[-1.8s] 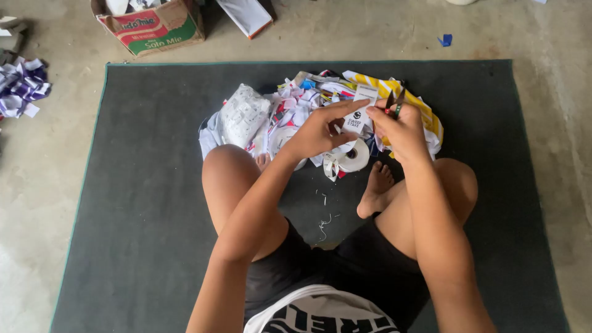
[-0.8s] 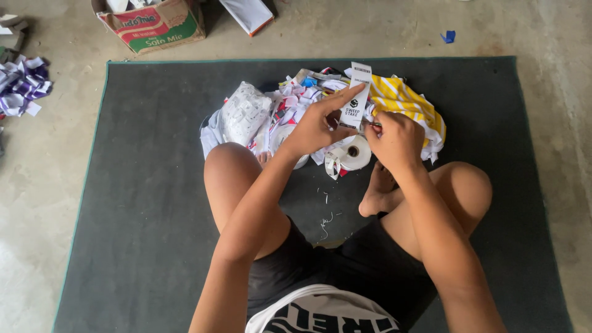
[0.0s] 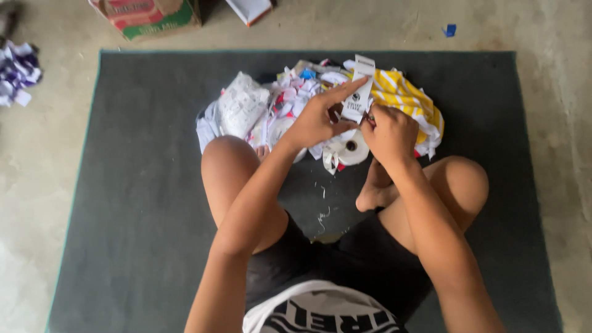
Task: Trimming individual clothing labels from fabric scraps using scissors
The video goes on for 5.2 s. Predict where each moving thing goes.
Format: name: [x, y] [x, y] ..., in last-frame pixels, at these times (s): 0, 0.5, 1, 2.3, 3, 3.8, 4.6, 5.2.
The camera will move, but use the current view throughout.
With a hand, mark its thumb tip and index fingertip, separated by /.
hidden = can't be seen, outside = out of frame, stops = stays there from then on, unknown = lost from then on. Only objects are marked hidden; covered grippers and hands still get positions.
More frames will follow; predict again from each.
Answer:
small red-handled thread snips: [369, 117] [370, 117] [373, 115] [374, 112] [372, 110] [374, 103] [372, 107] [367, 114]
white printed label ribbon: [357, 96] [356, 91] [354, 89] [352, 92] [346, 101] [344, 91] [349, 90] [349, 86]
left hand: [358, 124]/[366, 75] [356, 122]/[365, 72] [352, 120]/[359, 76] [354, 117]/[358, 78] [354, 116]/[360, 86] [349, 108]/[356, 75] [347, 115]/[359, 71] [353, 116]/[352, 63]
right hand: [369, 119]/[376, 124] [370, 115]/[375, 122] [369, 114]/[378, 120] [372, 108]/[385, 118] [373, 108]/[386, 121] [373, 105]/[386, 119] [369, 107]/[381, 118] [366, 112]/[374, 118]

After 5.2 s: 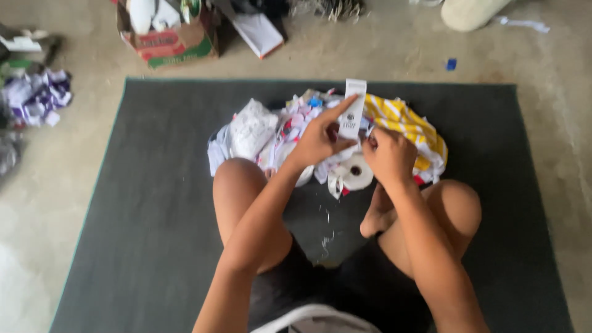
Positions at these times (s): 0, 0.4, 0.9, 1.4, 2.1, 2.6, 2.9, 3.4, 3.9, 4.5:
white printed label ribbon: [352, 115] [354, 119] [356, 118] [350, 123] [353, 127] stops
left hand: [356, 142]/[355, 95] [353, 146]/[357, 100] [356, 141]/[364, 106] [353, 136]/[360, 114] [359, 140]/[365, 109] [361, 144]/[370, 117] stops

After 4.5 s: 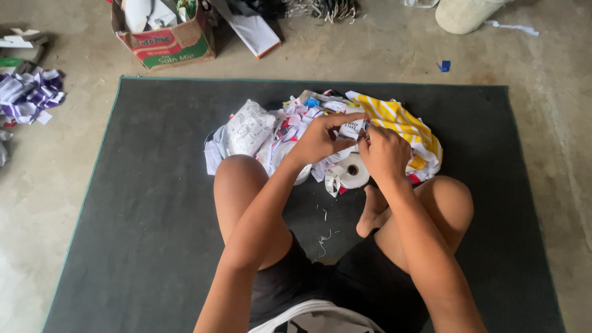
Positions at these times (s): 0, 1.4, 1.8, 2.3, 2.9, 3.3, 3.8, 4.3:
small red-handled thread snips: [364, 135] [360, 135] [369, 129] [374, 134] [373, 138] [369, 140] [372, 139] [392, 108]
white printed label ribbon: [352, 128] [349, 129] [341, 123] [346, 134] [358, 131] [355, 133] [356, 132] [355, 110]
single white clothing label: hidden hidden hidden [340, 102] [303, 130] [286, 141] hidden hidden
left hand: [356, 142]/[367, 113] [354, 144]/[364, 113] [347, 139]/[353, 106] [351, 121]/[350, 91] [295, 172]/[286, 156] [291, 141]/[289, 142] [289, 165]/[276, 156] [335, 142]/[348, 115]
right hand: [366, 136]/[373, 143] [362, 138]/[367, 142] [365, 130]/[374, 136] [349, 139]/[356, 124] [363, 140]/[368, 120] [362, 145]/[366, 120] [364, 143]/[365, 121] [364, 114]/[374, 99]

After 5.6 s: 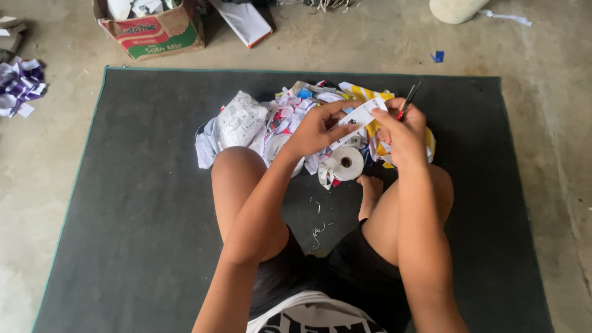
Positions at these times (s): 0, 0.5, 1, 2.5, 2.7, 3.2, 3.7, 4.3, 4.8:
small red-handled thread snips: [407, 104] [429, 98] [416, 101] [390, 114] [380, 122] [370, 125] [363, 131] [366, 129] [360, 135]
white printed label ribbon: [359, 118] [367, 109] [356, 106] [335, 120] [328, 124] [330, 109] [337, 106] [341, 110] [346, 117]
left hand: [357, 128]/[363, 103] [344, 103]/[344, 121] [328, 94]/[326, 90] [336, 129]/[348, 111] [329, 123]/[343, 108] [332, 130]/[338, 91] [341, 134]/[341, 91] [345, 142]/[344, 95] [347, 147]/[351, 104]
right hand: [375, 109]/[382, 105] [394, 100]/[402, 97] [380, 105]/[385, 100] [371, 116]/[386, 122] [364, 125]/[376, 128] [361, 129]/[372, 130] [353, 138]/[372, 143] [368, 128]/[376, 144] [359, 131]/[367, 142]

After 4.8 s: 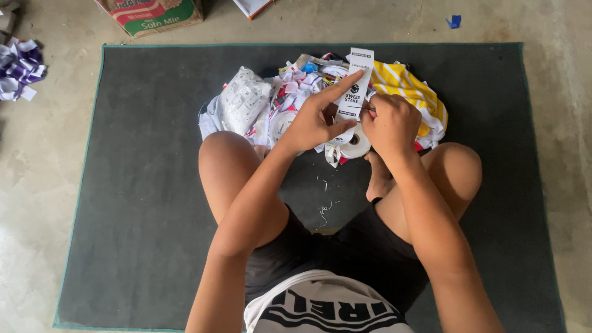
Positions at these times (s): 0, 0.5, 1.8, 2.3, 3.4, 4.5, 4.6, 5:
small red-handled thread snips: [369, 109] [367, 110] [367, 113] [367, 110] [370, 106] [380, 100] [377, 100] [384, 100]
white printed label ribbon: [354, 89] [356, 89] [349, 86] [354, 93] [349, 84] [345, 90] [343, 91] [340, 95]
left hand: [355, 122]/[360, 75] [356, 122]/[362, 74] [347, 121]/[351, 76] [349, 114]/[354, 79] [348, 92]/[354, 73] [343, 96]/[350, 79] [345, 95]/[356, 77] [348, 104]/[350, 76]
right hand: [368, 105]/[376, 116] [367, 103]/[375, 118] [364, 114]/[372, 116] [363, 115]/[377, 120] [361, 107]/[378, 114] [372, 100]/[385, 104] [370, 103]/[386, 103] [373, 97]/[391, 101]

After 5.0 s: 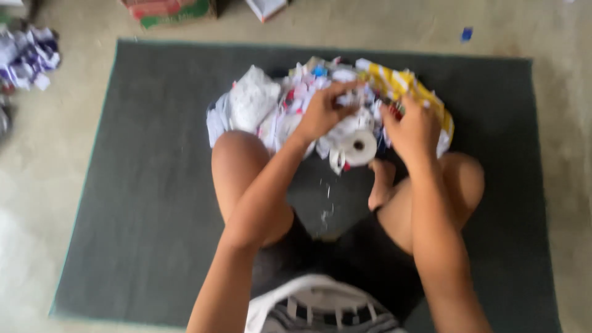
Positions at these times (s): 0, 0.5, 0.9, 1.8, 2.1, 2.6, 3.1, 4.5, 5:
small red-handled thread snips: [392, 107] [390, 103] [389, 101] [368, 113] [367, 113] [366, 113] [393, 104] [384, 119] [394, 114]
white printed label ribbon: [350, 100] [351, 102] [354, 94] [358, 100] [357, 101] [358, 100] [359, 113] [366, 115] [376, 109]
single white clothing label: hidden hidden hidden hidden hidden hidden [348, 81] [297, 132] hidden
left hand: [357, 109]/[361, 82] [360, 100]/[367, 90] [361, 106]/[369, 77] [361, 118]/[374, 84] [361, 118]/[374, 84] [362, 117]/[376, 83] [356, 105]/[359, 68] [304, 130]/[299, 130] [300, 132]/[292, 130]
right hand: [382, 104]/[399, 108] [381, 107]/[399, 110] [381, 106]/[397, 109] [367, 117]/[372, 117] [367, 117]/[372, 115] [369, 117]/[371, 114] [374, 112]/[376, 108] [363, 120]/[378, 131] [373, 117]/[389, 129]

